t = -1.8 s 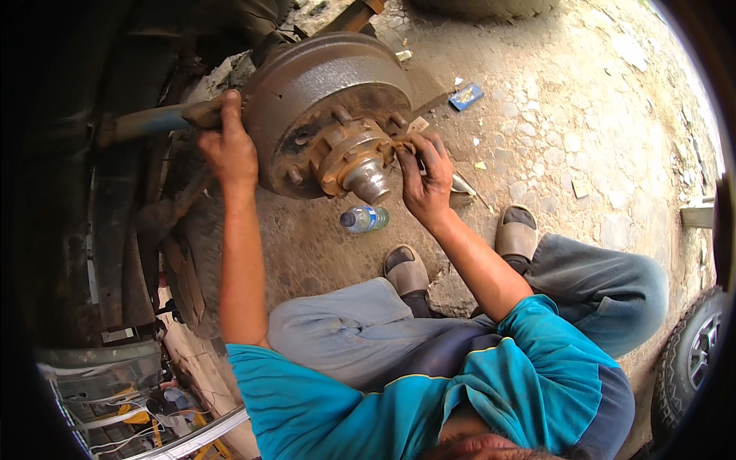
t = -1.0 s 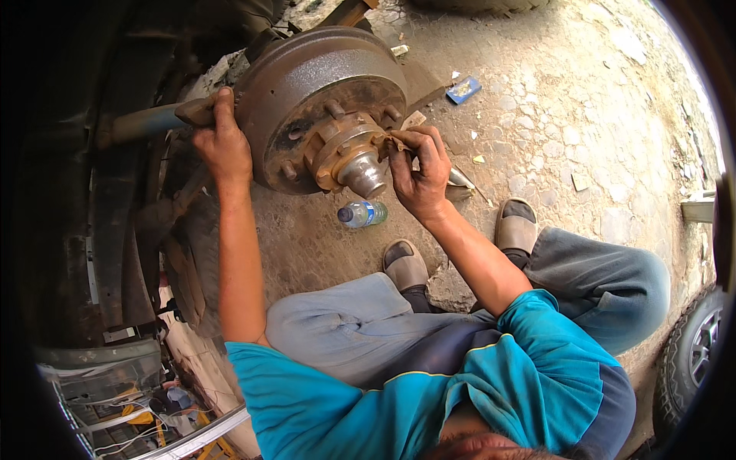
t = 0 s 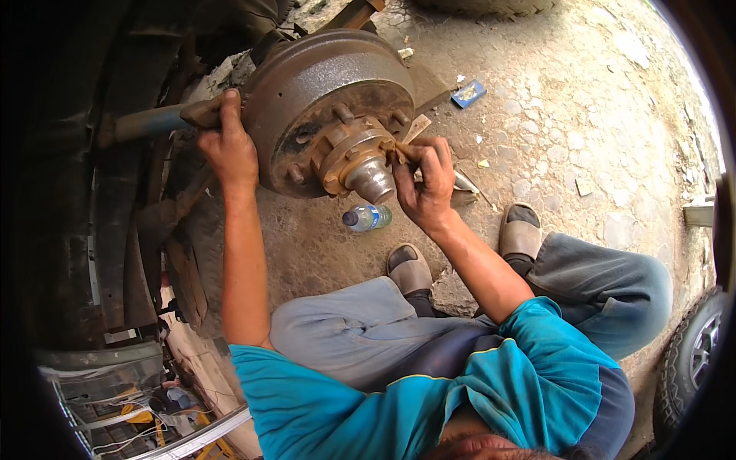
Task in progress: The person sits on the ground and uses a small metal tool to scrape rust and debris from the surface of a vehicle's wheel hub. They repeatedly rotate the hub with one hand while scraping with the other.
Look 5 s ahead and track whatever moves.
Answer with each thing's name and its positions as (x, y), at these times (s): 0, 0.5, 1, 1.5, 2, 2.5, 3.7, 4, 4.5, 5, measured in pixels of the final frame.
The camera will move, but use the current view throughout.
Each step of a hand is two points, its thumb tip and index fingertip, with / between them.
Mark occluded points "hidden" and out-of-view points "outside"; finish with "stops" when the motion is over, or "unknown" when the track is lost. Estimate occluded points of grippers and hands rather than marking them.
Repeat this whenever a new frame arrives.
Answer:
small rusty brown scraping tool: (398, 151) (397, 149) (397, 141) (401, 142) (412, 136) (417, 139) (415, 141) (415, 140) (403, 144) (402, 145)
right hand: (400, 160)/(403, 148) (398, 162)/(401, 149) (402, 151)/(403, 141) (402, 149)/(406, 141) (411, 140)/(410, 133) (414, 141)/(413, 136) (407, 146)/(410, 139) (408, 144)/(410, 140) (400, 147)/(402, 146) (399, 148)/(400, 143)

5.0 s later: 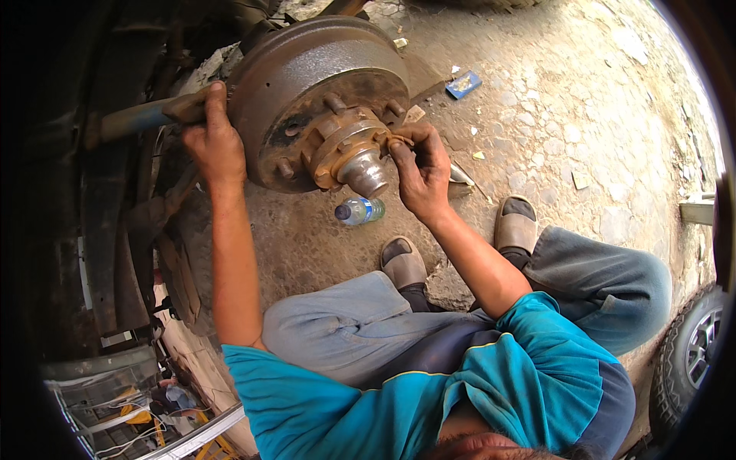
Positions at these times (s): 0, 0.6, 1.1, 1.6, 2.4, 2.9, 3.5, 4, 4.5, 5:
small rusty brown scraping tool: (398, 138) (400, 141) (397, 134) (399, 135) (414, 133) (402, 136) (394, 135) (399, 137) (394, 132) (392, 146)
right hand: (395, 142)/(396, 137) (397, 145)/(399, 139) (393, 142)/(396, 137) (394, 147)/(397, 138) (407, 137)/(414, 130) (399, 138)/(405, 130) (394, 143)/(398, 133) (403, 141)/(404, 131) (401, 139)/(400, 126) (393, 153)/(395, 140)

